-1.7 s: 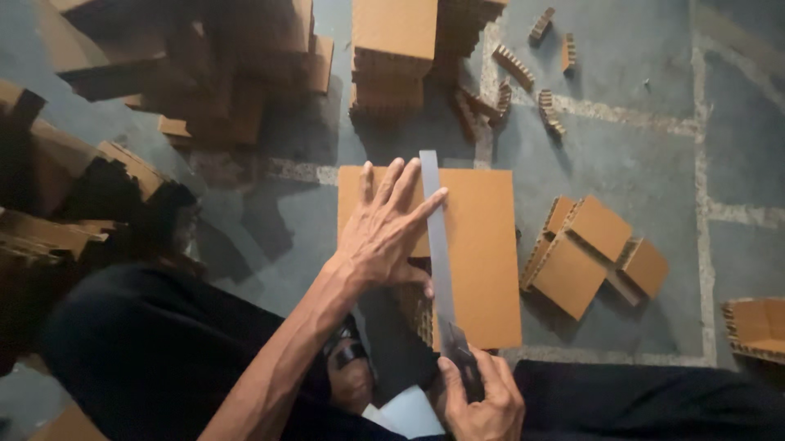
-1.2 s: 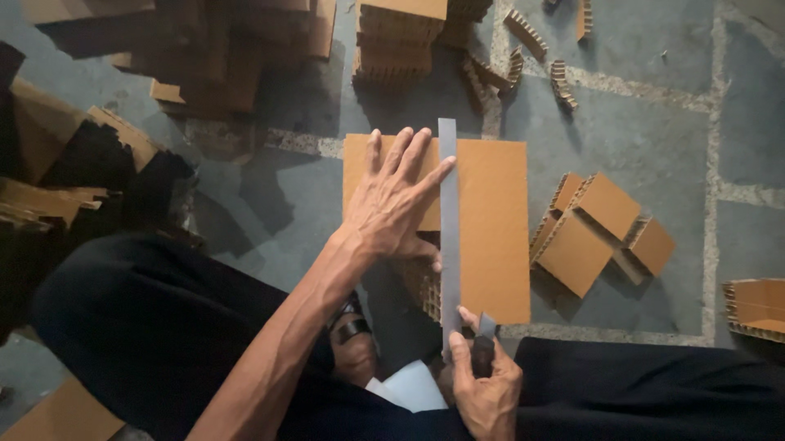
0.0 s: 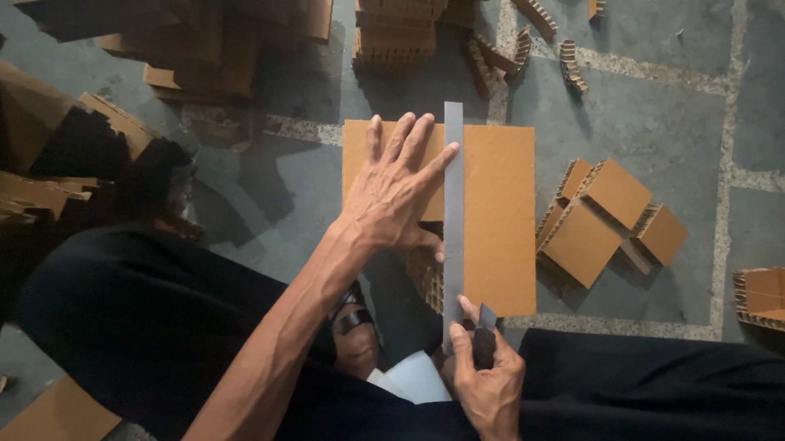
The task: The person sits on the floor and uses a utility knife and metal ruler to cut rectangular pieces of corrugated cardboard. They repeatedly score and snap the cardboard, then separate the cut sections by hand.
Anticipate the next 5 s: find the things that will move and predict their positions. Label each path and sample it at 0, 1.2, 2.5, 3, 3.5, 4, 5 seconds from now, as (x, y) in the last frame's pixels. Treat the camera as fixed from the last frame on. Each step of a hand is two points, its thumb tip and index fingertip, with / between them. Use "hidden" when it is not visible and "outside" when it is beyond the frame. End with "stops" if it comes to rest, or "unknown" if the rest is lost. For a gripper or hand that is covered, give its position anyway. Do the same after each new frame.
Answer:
black and blue utility knife: (485, 348) (485, 349) (484, 348) (483, 351) (484, 350) (482, 349) (478, 194)
right hand: (456, 328)/(463, 302) (457, 327)/(462, 308) (454, 328)/(461, 303) (453, 328)/(455, 315) (456, 330)/(461, 304) (454, 330)/(460, 306) (471, 179)/(480, 154)

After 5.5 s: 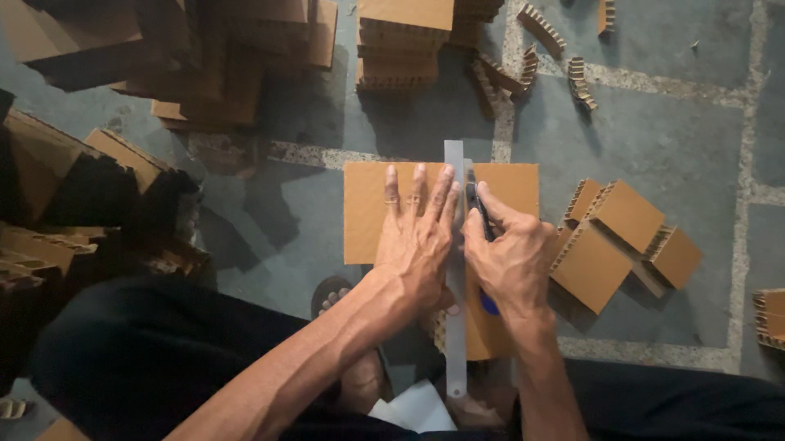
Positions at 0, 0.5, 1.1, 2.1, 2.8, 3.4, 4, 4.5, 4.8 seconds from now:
metal ruler: (455, 267) (455, 267) (455, 267) (455, 267) (520, 258) stops
black and blue utility knife: (483, 224) (484, 212) (489, 307) (532, 423) (569, 398) (488, 233) (489, 218) (496, 332) (494, 394)
left hand: (444, 309)/(452, 184) (446, 312)/(451, 183) (446, 311)/(449, 184) (448, 312)/(449, 184) (414, 273)/(436, 169) (420, 273)/(439, 166) (420, 275)/(434, 169) (415, 273)/(436, 165) (420, 270)/(436, 164)
right hand: (474, 210)/(483, 182) (476, 195)/(479, 166) (478, 306)/(480, 275) (499, 403)/(513, 405) (543, 372)/(558, 363) (481, 219)/(493, 186) (482, 197)/(479, 172) (484, 328)/(483, 300) (480, 386)/(485, 350)

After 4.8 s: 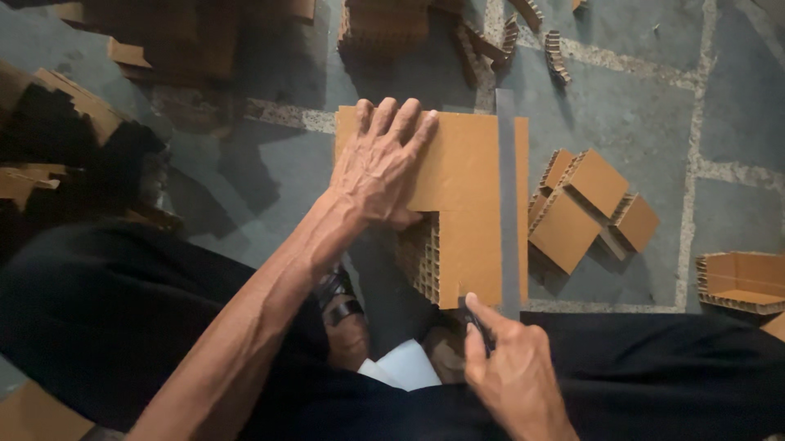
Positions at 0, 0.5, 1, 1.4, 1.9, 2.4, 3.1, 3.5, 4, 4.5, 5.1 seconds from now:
metal ruler: (509, 208) (509, 208) (509, 208) (509, 208) (509, 208) (509, 208) (509, 208) (509, 208) (500, 213) (554, 211) (495, 194)
black and blue utility knife: (481, 333) (479, 365) (468, 367) (470, 195) (460, 173) (457, 172) (462, 165) (462, 250) (539, 334) (556, 354) (522, 314)
left hand: (409, 221)/(428, 110) (411, 220)/(429, 112) (411, 224)/(422, 113) (405, 225)/(416, 109) (414, 226)/(416, 106) (411, 225)/(416, 106) (410, 229)/(416, 108) (404, 222)/(417, 106) (413, 239)/(418, 105) (461, 298)/(370, 167) (432, 326)/(417, 209)
right hand: (468, 326)/(471, 295) (466, 349)/(471, 314) (456, 365)/(458, 329) (467, 181)/(483, 147) (455, 157)/(463, 127) (453, 159)/(462, 128) (457, 152)/(453, 132) (452, 242)/(455, 217) (507, 312)/(536, 313) (527, 341)/(538, 326) (492, 296)/(506, 282)

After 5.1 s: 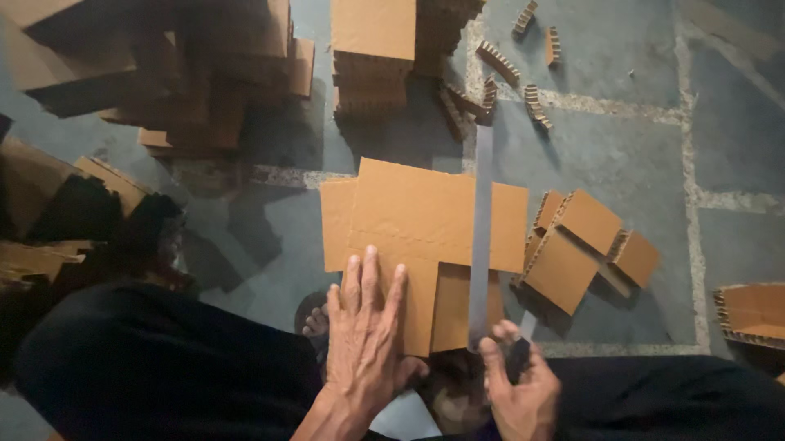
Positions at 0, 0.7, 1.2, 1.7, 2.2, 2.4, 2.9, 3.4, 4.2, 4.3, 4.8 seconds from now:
metal ruler: (481, 238) (478, 236) (478, 236) (478, 236) (478, 236) (475, 234) (452, 261) stops
black and blue utility knife: (518, 358) (457, 222) (459, 220) (456, 272) (520, 315) (489, 296) (480, 315) stops
left hand: (423, 376)/(401, 260) (418, 382)/(417, 260) (419, 383)/(418, 259) (422, 383)/(418, 261) (428, 382)/(417, 264) (439, 386)/(414, 271) (445, 277)/(413, 186) stops
right hand: (486, 340)/(500, 324) (453, 210)/(461, 188) (449, 203)/(453, 193) (446, 258)/(446, 241) (502, 311)/(519, 291) (466, 288)/(490, 270) (458, 305)/(469, 285) stops

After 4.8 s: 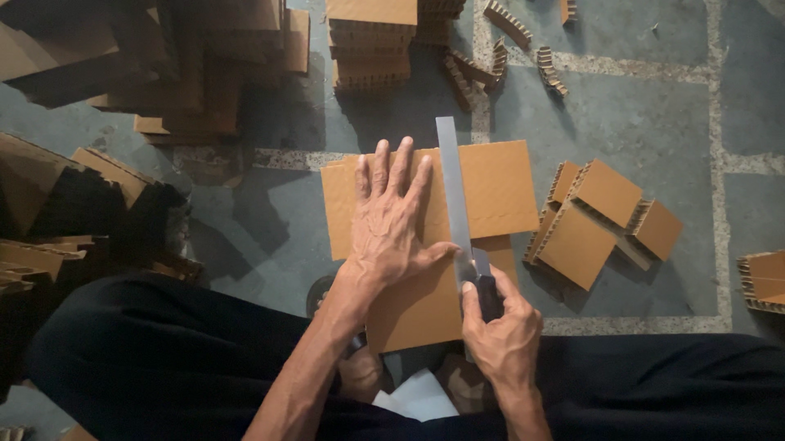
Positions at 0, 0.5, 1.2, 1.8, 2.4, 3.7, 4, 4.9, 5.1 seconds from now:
black and blue utility knife: (488, 296) (488, 298) (488, 297) (486, 295) (485, 293) (474, 208) (473, 192) (499, 294) (502, 301)
left hand: (455, 254)/(422, 155) (457, 256)/(421, 157) (455, 257)/(422, 159) (456, 258)/(439, 164) (453, 256)/(437, 161) (453, 253)/(440, 160) (449, 256)/(441, 159) (451, 262)/(438, 166) (453, 259)/(432, 176)
right hand: (468, 285)/(477, 264) (467, 287)/(478, 266) (467, 287)/(476, 266) (464, 284)/(475, 262) (465, 283)/(474, 261) (467, 200)/(475, 174) (464, 179)/(471, 153) (482, 284)/(498, 268) (473, 287)/(494, 279)

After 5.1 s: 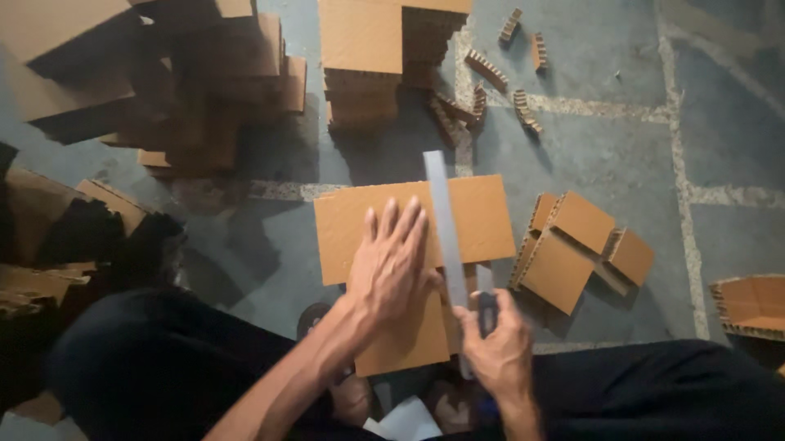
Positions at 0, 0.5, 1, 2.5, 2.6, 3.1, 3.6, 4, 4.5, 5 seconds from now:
metal ruler: (451, 261) (480, 231) stops
black and blue utility knife: (488, 318) (483, 264) (461, 221) (482, 252) (482, 252) (488, 266) (451, 224) (447, 219) (461, 254) (504, 301)
left hand: (441, 279)/(421, 203) (434, 380)/(415, 260) (436, 382)/(416, 263) (441, 370)/(419, 257) (442, 371)/(418, 258) (445, 371)/(417, 257) (445, 373)/(418, 257) (445, 369)/(419, 257) (444, 371)/(417, 258) (460, 357)/(386, 255)
right hand: (461, 305)/(480, 298) (477, 252)/(490, 221) (453, 208)/(460, 184) (473, 247)/(465, 225) (470, 246)/(462, 224) (472, 259)/(464, 234) (442, 209)/(448, 182) (437, 204)/(442, 176) (452, 240)/(447, 220) (478, 293)/(510, 264)

